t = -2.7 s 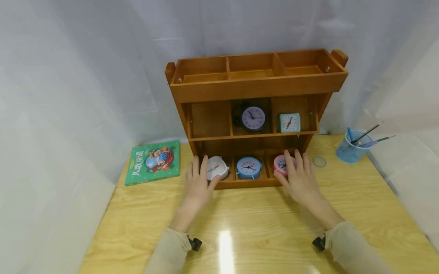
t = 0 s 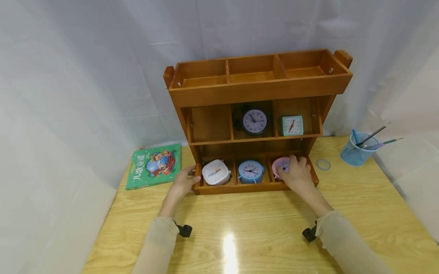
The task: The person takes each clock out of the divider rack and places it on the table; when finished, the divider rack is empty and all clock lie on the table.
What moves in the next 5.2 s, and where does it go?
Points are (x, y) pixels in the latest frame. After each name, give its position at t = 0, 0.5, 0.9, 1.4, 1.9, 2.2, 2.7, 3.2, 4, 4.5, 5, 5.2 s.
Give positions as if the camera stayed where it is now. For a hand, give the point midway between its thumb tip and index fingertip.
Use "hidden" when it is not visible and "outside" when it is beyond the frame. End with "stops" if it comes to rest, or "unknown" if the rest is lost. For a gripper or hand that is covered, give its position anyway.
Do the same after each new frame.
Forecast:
pink round alarm clock: (283, 168) (284, 169) (284, 170) (284, 169) (285, 166) (286, 163) (277, 166) (253, 179) (209, 213) (208, 217) (211, 218) (212, 218)
right hand: (277, 162) (278, 161) (280, 161) (276, 160) (278, 157) (283, 155) (277, 157) (253, 170) (206, 202) (204, 207) (207, 207) (209, 208)

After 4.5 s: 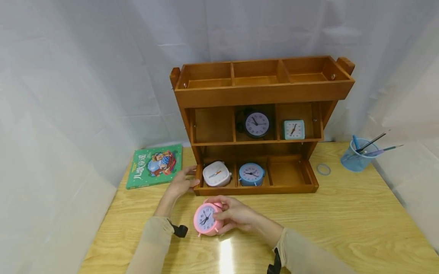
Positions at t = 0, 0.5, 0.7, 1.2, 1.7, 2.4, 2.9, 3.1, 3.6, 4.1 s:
right hand: (204, 207) (208, 208) (209, 209) (213, 209) (228, 174) (234, 163) (238, 166) (239, 166) (239, 165) (238, 162)

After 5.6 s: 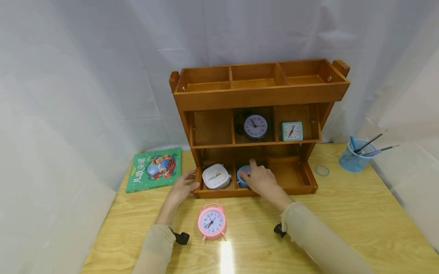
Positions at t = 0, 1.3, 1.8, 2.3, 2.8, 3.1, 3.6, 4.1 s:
blue round alarm clock: (248, 177) (248, 176) (248, 176) (249, 176) (252, 169) (253, 164) (256, 169) (259, 184)
right hand: (240, 165) (239, 164) (239, 164) (240, 166) (246, 159) (252, 153) (257, 159) (259, 174)

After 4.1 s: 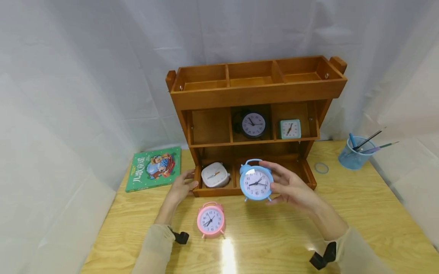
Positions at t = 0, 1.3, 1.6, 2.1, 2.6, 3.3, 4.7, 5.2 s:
blue round alarm clock: (257, 183) (247, 218) stops
right hand: (257, 173) (244, 207) (244, 207) (245, 208) (246, 207) (209, 178) (203, 171) (205, 172)

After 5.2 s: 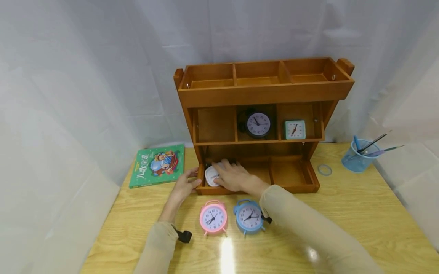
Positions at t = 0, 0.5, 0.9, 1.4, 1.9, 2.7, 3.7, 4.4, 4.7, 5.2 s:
white rounded-square alarm clock: (217, 175) (218, 176) (219, 176) (220, 175) (218, 175) (215, 175) (216, 175) (217, 168) (221, 165) (235, 166)
right hand: (208, 170) (208, 170) (209, 171) (210, 165) (206, 169) (206, 168) (210, 166) (217, 157) (223, 157) (236, 157)

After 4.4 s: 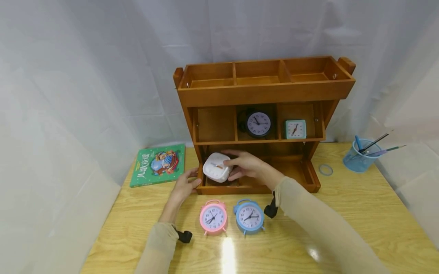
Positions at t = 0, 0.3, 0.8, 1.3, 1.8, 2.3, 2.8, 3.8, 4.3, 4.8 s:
white rounded-square alarm clock: (217, 167) (221, 164) (235, 166) (249, 173) (274, 190) (287, 214) stops
right hand: (217, 157) (224, 156) (236, 157) (250, 164) (271, 178) (279, 198) (278, 199) (277, 193) (272, 141) (276, 120)

